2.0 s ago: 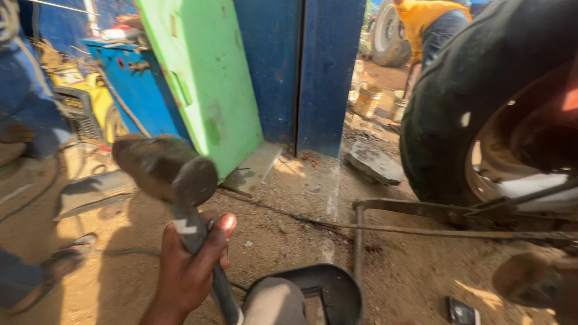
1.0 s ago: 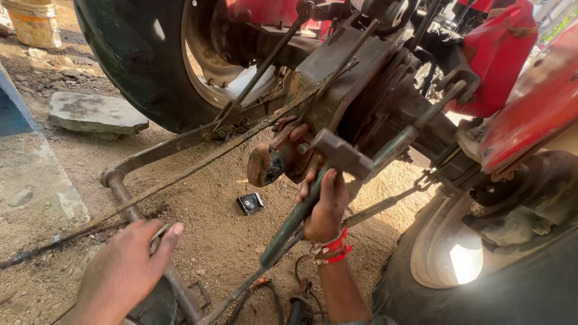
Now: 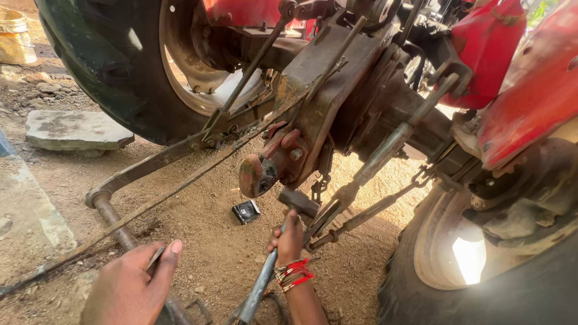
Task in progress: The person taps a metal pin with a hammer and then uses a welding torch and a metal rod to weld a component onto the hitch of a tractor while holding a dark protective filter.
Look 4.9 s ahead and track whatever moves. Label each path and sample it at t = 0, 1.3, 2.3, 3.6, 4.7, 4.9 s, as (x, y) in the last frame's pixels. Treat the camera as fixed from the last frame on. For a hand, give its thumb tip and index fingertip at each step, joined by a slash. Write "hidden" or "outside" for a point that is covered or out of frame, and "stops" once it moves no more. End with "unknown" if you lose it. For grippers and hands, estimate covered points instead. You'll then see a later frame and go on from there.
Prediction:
sledge hammer with metal handle: (280, 242) (248, 249) (194, 267) (232, 277) stops
thin welding rod: (155, 257) (152, 271) (151, 273) (172, 276) (250, 311) outside
electrode holder with red tip: (304, 311) (304, 311) (304, 311) (304, 293) (284, 283) (286, 280)
left hand: (176, 251)/(167, 270) (180, 259)/(168, 269) (173, 261)/(167, 275) (172, 290)/(185, 283) (277, 316)/(268, 304) outside/(283, 316)
right hand: (297, 211)/(284, 216) (282, 205)/(275, 211) (210, 296)/(207, 294) (303, 303)/(314, 312) (294, 280)/(284, 274) (292, 280)/(263, 292)

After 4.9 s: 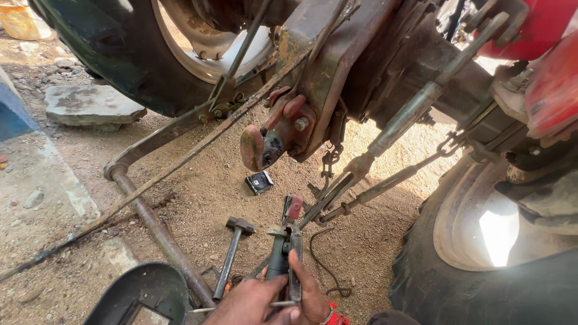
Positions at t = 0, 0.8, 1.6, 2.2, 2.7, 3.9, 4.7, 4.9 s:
thin welding rod: (248, 307) (113, 217) (134, 257) (151, 227) (165, 184) (194, 205) (203, 213) (201, 214)
electrode holder with red tip: (284, 255) (216, 284) (214, 287) (232, 290) (254, 285) (244, 290) (239, 288) (238, 287)
left hand: (292, 305)/(286, 288) (46, 204)/(66, 185) (210, 249)/(214, 231) (207, 197)/(204, 195) (169, 186)/(175, 180) (191, 206)/(193, 198) (205, 217)/(206, 207) (202, 215)/(197, 206)
right hand: (296, 254)/(266, 264) (270, 285)/(242, 278) (261, 294)/(233, 285) (264, 273)/(234, 278) (271, 275)/(229, 276) (266, 276)/(225, 281) (260, 278)/(229, 282) (263, 279)/(231, 281)

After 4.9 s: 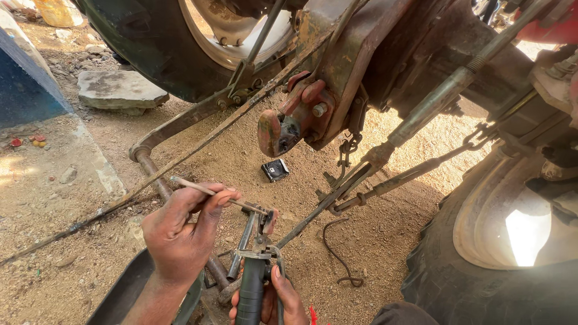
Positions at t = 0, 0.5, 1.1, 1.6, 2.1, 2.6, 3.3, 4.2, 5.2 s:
thin welding rod: (220, 196) (209, 191) (195, 192) (143, 183) (339, 131) (346, 179) (340, 180) (324, 182) (326, 183)
electrode holder with red tip: (256, 271) (258, 272) (258, 270) (253, 273) (355, 276) (364, 297) (359, 294) (336, 287) (339, 297)
dark welding filter glass: hidden hidden hidden hidden hidden hidden hidden (282, 225) (329, 248)
left hand: (221, 197)/(217, 188) (214, 188)/(211, 181) (194, 187)/(199, 186) (126, 165)/(135, 166) (79, 239)/(75, 245) (159, 213)/(155, 197) (156, 187)/(143, 178) (233, 244)/(222, 223) (278, 259)/(272, 230)
right hand: (279, 265)/(248, 265) (279, 266)/(248, 267) (271, 263)/(250, 271) (262, 271)/(248, 274) (388, 282)/(350, 258) (376, 311)/(373, 284) (364, 314)/(372, 281) (322, 308)/(351, 274) (325, 311)/(347, 274)

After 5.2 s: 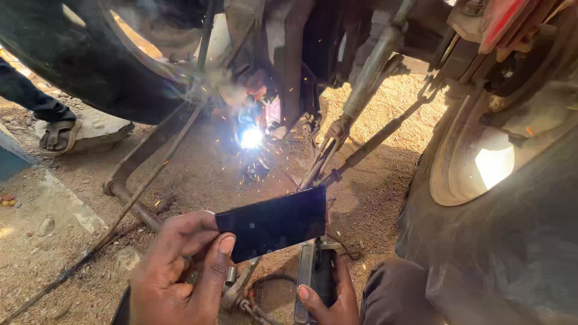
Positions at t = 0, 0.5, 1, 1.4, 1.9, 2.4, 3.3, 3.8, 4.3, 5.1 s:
thin welding rod: (282, 170) (280, 174) (279, 174) (277, 171) (283, 173) (276, 170) (297, 168) (290, 179) (267, 159) (260, 158)
electrode holder with red tip: (316, 271) (314, 272) (314, 273) (311, 273) (312, 269) (309, 269) (327, 263) (318, 264) stops
dark welding filter glass: (271, 223) (267, 224) (266, 224) (262, 223) (169, 175) (255, 216) (225, 183) (223, 179) (257, 199) (251, 201)
left hand: (224, 244)/(214, 220) (220, 241)/(211, 223) (216, 241)/(208, 223) (217, 243)/(208, 225) (130, 209)/(111, 201) (207, 235)/(201, 217) (190, 199)/(184, 184) (188, 193)/(182, 179) (218, 207)/(216, 190) (209, 211)/(206, 194)
right hand: (303, 285)/(323, 249) (301, 284)/(326, 250) (302, 286)/(329, 251) (298, 288)/(324, 249) (300, 288)/(324, 254) (297, 284)/(324, 252) (327, 272)/(330, 252) (315, 278)/(323, 254) (314, 280)/(321, 254) (318, 274)/(318, 254)

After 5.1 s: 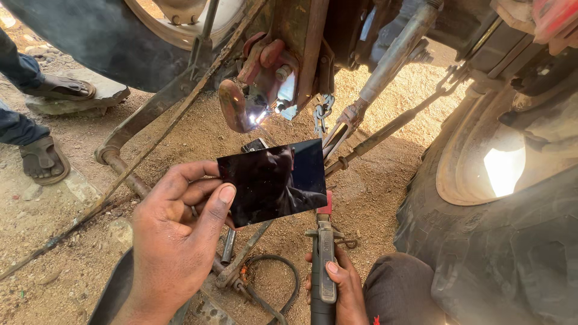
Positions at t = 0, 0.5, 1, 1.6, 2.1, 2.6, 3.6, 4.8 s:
thin welding rod: (274, 136) hidden hidden hidden hidden (307, 127) (300, 136) hidden
electrode holder with red tip: (324, 255) (323, 254) (322, 254) (318, 258) (316, 258) (338, 242) (343, 228) hidden
dark welding filter glass: (273, 182) (273, 182) (269, 182) (267, 183) (269, 183) (216, 151) (218, 144) (260, 183)
left hand: (227, 191)/(224, 171) (226, 191)/(221, 171) (222, 190)/(220, 170) (222, 192)/(218, 170) (222, 193)/(218, 170) (174, 175)/(163, 156) (176, 176)/(158, 153) (216, 190)/(210, 165)
right hand: (329, 262)/(326, 242) (329, 261)/(324, 241) (326, 263)/(321, 242) (314, 269)/(326, 239) (305, 271)/(326, 237) (323, 268)/(359, 228) (332, 239)/(346, 207) unknown

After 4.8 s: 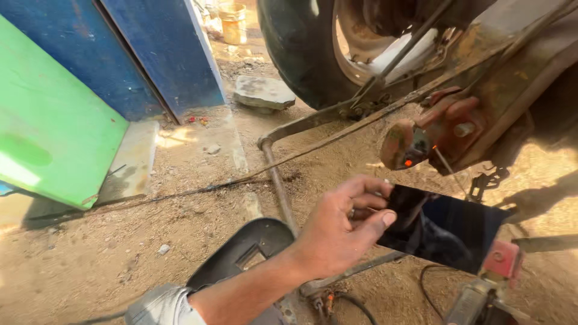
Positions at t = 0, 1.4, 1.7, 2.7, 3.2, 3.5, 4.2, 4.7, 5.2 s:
thin welding rod: hidden (450, 197) (451, 198) (453, 197) (455, 199) (455, 201) (449, 199) (466, 195) (465, 167)
electrode holder with red tip: hidden (450, 316) (449, 316) (456, 312) (463, 315) (466, 317) (460, 315) (466, 309) (488, 293)
dark welding filter glass: (441, 228) (470, 253) (460, 247) (461, 244) (455, 243) (458, 244) (456, 243) (416, 184) (398, 166)
left hand: (392, 215)/(391, 191) (415, 237)/(416, 211) (407, 237)/(407, 206) (410, 233)/(410, 207) (407, 235)/(406, 204) (408, 236)/(407, 206) (405, 233)/(406, 202) (376, 193)/(368, 172) (363, 181)/(350, 163)

